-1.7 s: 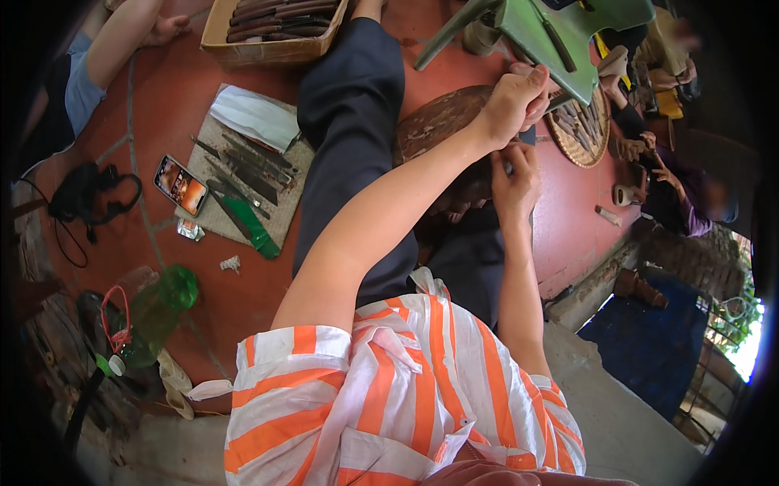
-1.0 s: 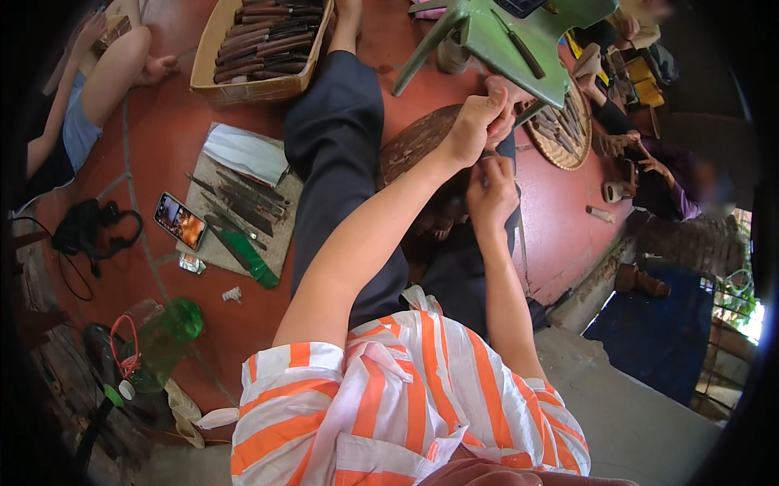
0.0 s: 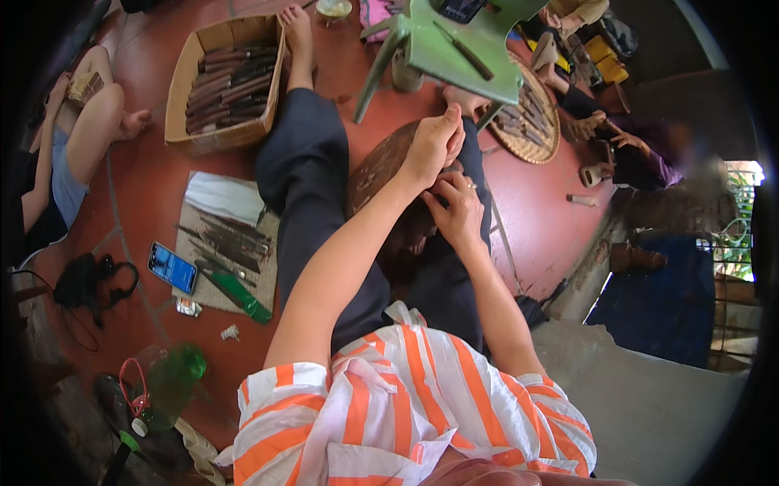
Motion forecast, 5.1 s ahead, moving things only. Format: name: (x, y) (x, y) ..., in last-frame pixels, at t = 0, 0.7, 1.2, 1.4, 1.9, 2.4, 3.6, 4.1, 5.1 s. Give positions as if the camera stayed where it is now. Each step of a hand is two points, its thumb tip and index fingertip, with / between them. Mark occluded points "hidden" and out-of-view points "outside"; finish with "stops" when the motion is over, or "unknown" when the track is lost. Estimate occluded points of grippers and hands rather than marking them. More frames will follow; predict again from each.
flat metal scraper blade: hidden (501, 264) hidden hidden hidden hidden (482, 215) (499, 221) (434, 141)
left hand: (449, 100)/(445, 144) (565, 316)/(537, 299) (531, 216)/(508, 221) (502, 190)/(487, 203) (503, 179)/(484, 196) (488, 163)/(472, 183) (533, 236)/(512, 234) (555, 253)/(544, 232) (446, 141)/(436, 135)
right hand: (432, 190)/(439, 189) (468, 248)/(473, 238) (449, 199)/(453, 194) (448, 198)/(452, 193) (448, 194)/(453, 189) (447, 190)/(452, 185) (444, 209)/(451, 201) (466, 198)/(468, 191) (437, 192)/(439, 182)

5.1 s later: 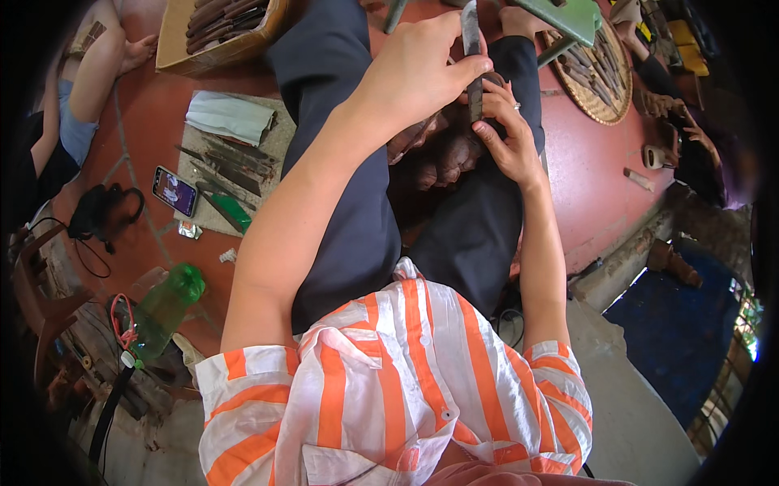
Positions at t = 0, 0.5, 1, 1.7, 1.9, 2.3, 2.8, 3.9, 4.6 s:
flat metal scraper blade: (472, 61) (464, 63) (539, 86) (559, 107) (580, 112) (579, 119) (576, 112) (596, 74) (504, 56)
left hand: (486, 62)/(473, 52) (481, 71)/(473, 56) (537, 101)/(530, 80) (537, 117)/(561, 98) (543, 114)/(574, 99) (543, 123)/(579, 108) (538, 118)/(579, 104) (570, 85)/(581, 62) (520, 32)/(509, 18)
right hand: (470, 126)/(474, 114) (471, 120)/(474, 109) (480, 129)/(485, 116) (485, 135)/(491, 115) (491, 119)/(496, 112) (491, 127)/(495, 119) (495, 125)/(496, 116) (503, 104)/(508, 90) (474, 112)/(481, 107)

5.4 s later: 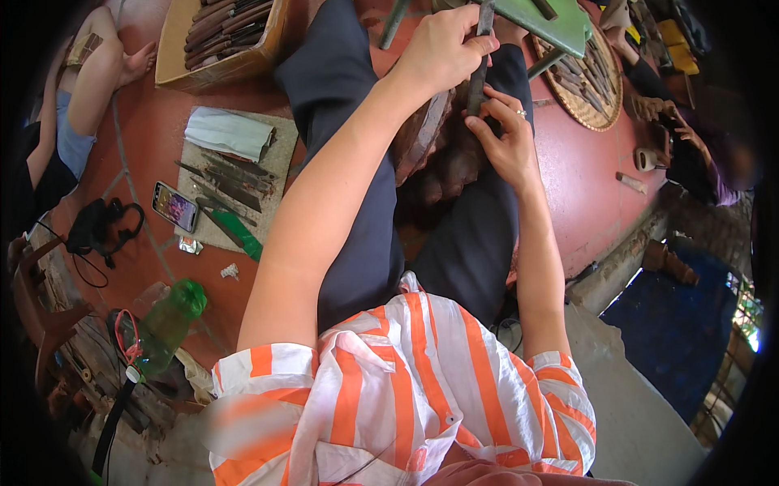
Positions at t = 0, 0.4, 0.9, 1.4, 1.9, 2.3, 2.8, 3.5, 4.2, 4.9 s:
flat metal scraper blade: (480, 61) (466, 53) (460, 54) (452, 55) (475, 64) (500, 55) (486, 66) (484, 51) (485, 52) (497, 59)
left hand: (497, 39)/(490, 38) (482, 37)/(477, 36) (475, 39)/(470, 41) (469, 47)/(465, 49) (493, 50)/(486, 50) (518, 45)/(512, 38) (505, 62)/(499, 51) (499, 48)/(495, 38) (500, 51)/(497, 43) (512, 57)/(510, 50)
right hand: (467, 122)/(476, 115) (463, 119)/(474, 111) (459, 113)/(470, 109) (458, 125)/(468, 121) (465, 125)/(476, 117) (485, 117)/(489, 114) (472, 130)/(479, 125) (462, 110)/(475, 110) (461, 108)/(474, 109) (467, 107)/(478, 112)

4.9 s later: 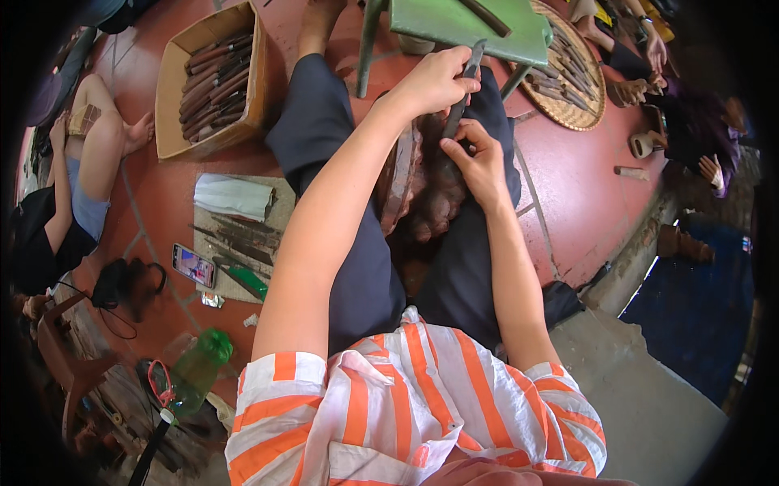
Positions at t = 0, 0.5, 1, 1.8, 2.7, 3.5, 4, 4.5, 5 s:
flat metal scraper blade: (463, 91) (473, 110) (474, 93) (464, 106) (443, 87) (446, 105) (449, 87) (444, 102) (460, 85)
left hand: (475, 86)/(473, 79) (486, 103)/(483, 97) (487, 90)/(488, 83) (474, 100)/(476, 94) (455, 79)/(455, 75) (455, 96)/(455, 90) (461, 84)/(457, 81) (456, 94)/(453, 90) (475, 81)/(473, 74)
right hand: (443, 145)/(454, 147) (450, 165)/(461, 164) (442, 143)/(451, 136) (435, 163)/(448, 158) (426, 145)/(441, 142) (432, 166)/(447, 157) (434, 150)/(449, 144) (435, 163)/(448, 154) (446, 146)/(457, 144)

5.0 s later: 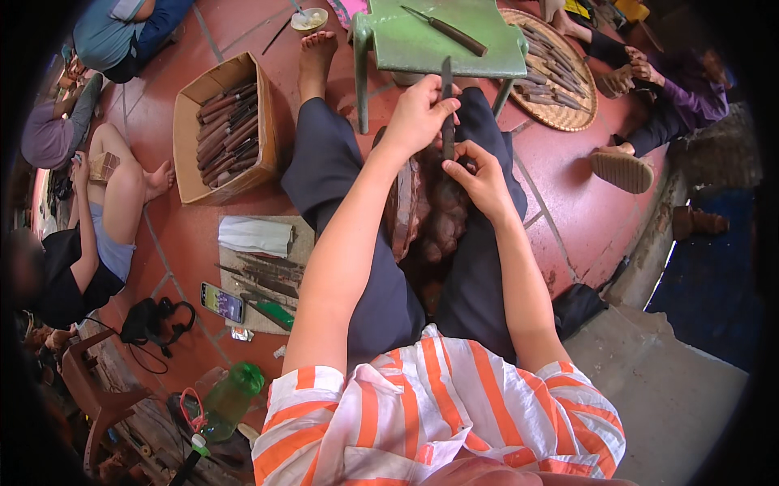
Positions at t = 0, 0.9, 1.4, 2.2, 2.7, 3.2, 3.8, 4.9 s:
dark carved wooden statue with oval base: (424, 204) (424, 204) (424, 204) (424, 204) (424, 204) (424, 204) (422, 201) (425, 222)
flat metal scraper blade: (447, 108) (458, 131) (452, 119) (452, 128) (452, 114) (468, 132) (531, 173) (538, 203)
left hand: (459, 102)/(457, 95) (466, 123)/(466, 117) (461, 110)/(461, 106) (461, 122)/(458, 121) (460, 111)/(458, 106) (480, 128)/(478, 121) (407, 126)/(408, 136) (386, 137)/(398, 152)
right hand: (443, 167)/(454, 164) (439, 184)/(453, 176) (431, 169)/(446, 165) (435, 184)/(452, 176) (432, 165)/(452, 162) (442, 181)/(454, 179) (497, 190)/(502, 178) (509, 219)/(503, 218)

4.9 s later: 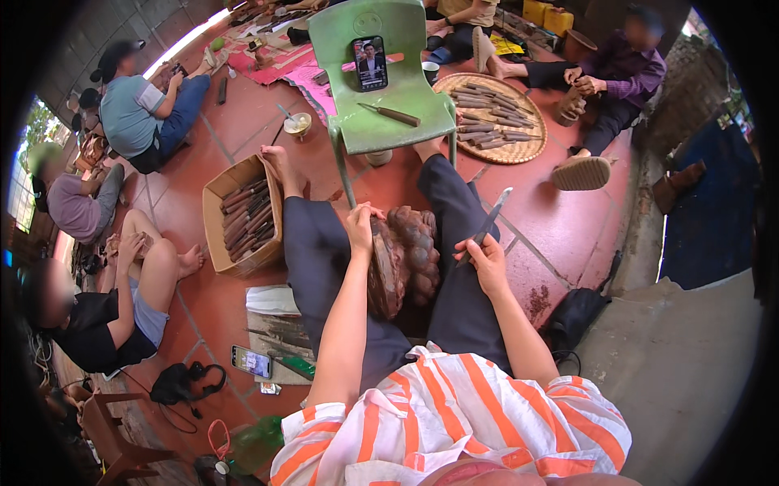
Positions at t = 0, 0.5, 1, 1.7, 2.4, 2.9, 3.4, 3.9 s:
flat metal scraper blade: (489, 221) (473, 227) (471, 228) (463, 241) (475, 254) (448, 240) (437, 228) (426, 223)
left hand: (366, 205)/(377, 215) (367, 215)/(381, 223) (362, 211)/(376, 221) (378, 227)/(369, 211) (381, 224)/(372, 205) (379, 195)/(382, 206) (363, 199)/(373, 212) (355, 231)/(362, 236)
right hand: (470, 241)/(466, 242) (458, 247)/(458, 238) (457, 250)/(457, 241) (467, 254)/(456, 247) (477, 251)/(477, 228) (426, 246)/(435, 236) (411, 254)/(429, 234) (412, 255)/(421, 226)

